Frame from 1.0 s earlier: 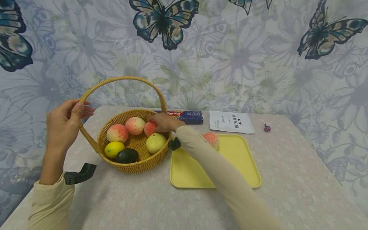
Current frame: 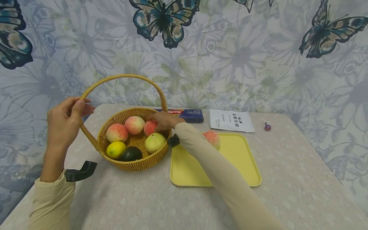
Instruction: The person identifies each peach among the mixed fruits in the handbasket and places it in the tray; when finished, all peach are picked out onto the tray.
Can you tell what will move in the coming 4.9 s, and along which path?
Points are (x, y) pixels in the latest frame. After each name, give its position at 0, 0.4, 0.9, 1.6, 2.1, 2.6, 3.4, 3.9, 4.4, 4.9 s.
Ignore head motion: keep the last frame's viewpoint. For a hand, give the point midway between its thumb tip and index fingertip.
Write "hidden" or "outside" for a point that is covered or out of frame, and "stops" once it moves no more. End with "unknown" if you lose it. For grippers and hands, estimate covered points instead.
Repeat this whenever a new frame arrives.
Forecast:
red-pink peach: (151, 128) (151, 129) (151, 129) (152, 130) (151, 128) (150, 127) (152, 126) (154, 126) (157, 125) (161, 128)
right hand: (145, 125) (146, 128) (146, 129) (146, 131) (145, 127) (144, 126) (144, 125) (146, 125) (150, 123) (155, 126)

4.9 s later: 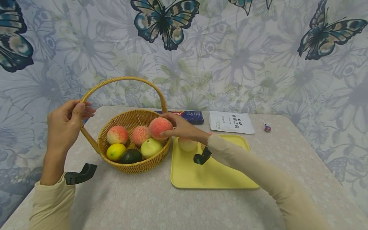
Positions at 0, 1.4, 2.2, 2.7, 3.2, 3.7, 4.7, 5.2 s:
red-pink peach: (160, 128) (179, 135) (196, 137) (205, 135) (215, 134) (226, 134) (234, 136) (236, 137)
right hand: (155, 126) (175, 133) (191, 135) (200, 131) (211, 130) (222, 131) (231, 132) (232, 133)

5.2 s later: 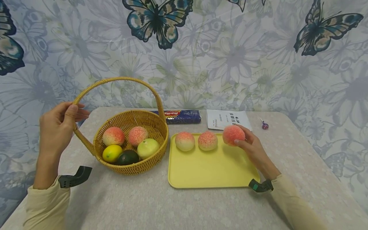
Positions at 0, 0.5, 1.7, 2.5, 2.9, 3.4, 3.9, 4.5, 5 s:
red-pink peach: (233, 135) (233, 136) (234, 141) (233, 142) stops
right hand: (230, 132) (229, 133) (229, 137) (229, 137) (228, 138) (226, 139) (226, 138) (228, 137) (235, 132)

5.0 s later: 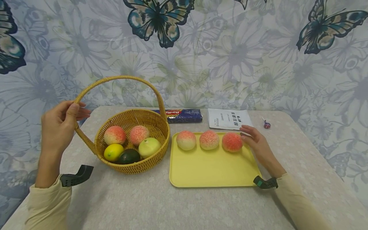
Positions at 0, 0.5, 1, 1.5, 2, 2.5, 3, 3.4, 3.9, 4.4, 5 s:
right hand: (237, 131) (231, 130) (212, 129) (187, 125) (172, 124) (159, 120) (150, 120) (144, 119) (136, 119) (132, 121) (129, 125)

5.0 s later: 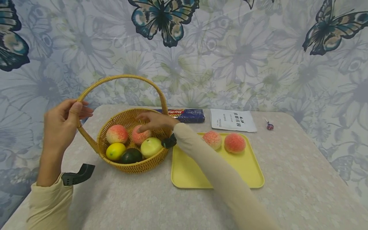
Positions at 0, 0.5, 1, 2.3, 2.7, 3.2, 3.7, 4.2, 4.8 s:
speckled pink and cream peach: (141, 135) (141, 135) (141, 135) (139, 130) (139, 127) (141, 123) (149, 122) (157, 124) (159, 129)
right hand: (132, 124) (131, 126) (135, 130) (134, 125) (135, 121) (139, 116) (148, 114) (154, 116) (156, 120)

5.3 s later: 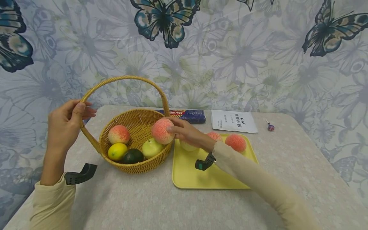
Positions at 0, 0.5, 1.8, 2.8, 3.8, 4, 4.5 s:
speckled pink and cream peach: (163, 131) (169, 136) (186, 153) (189, 165) stops
right hand: (160, 123) (166, 128) (182, 147) (185, 159) stops

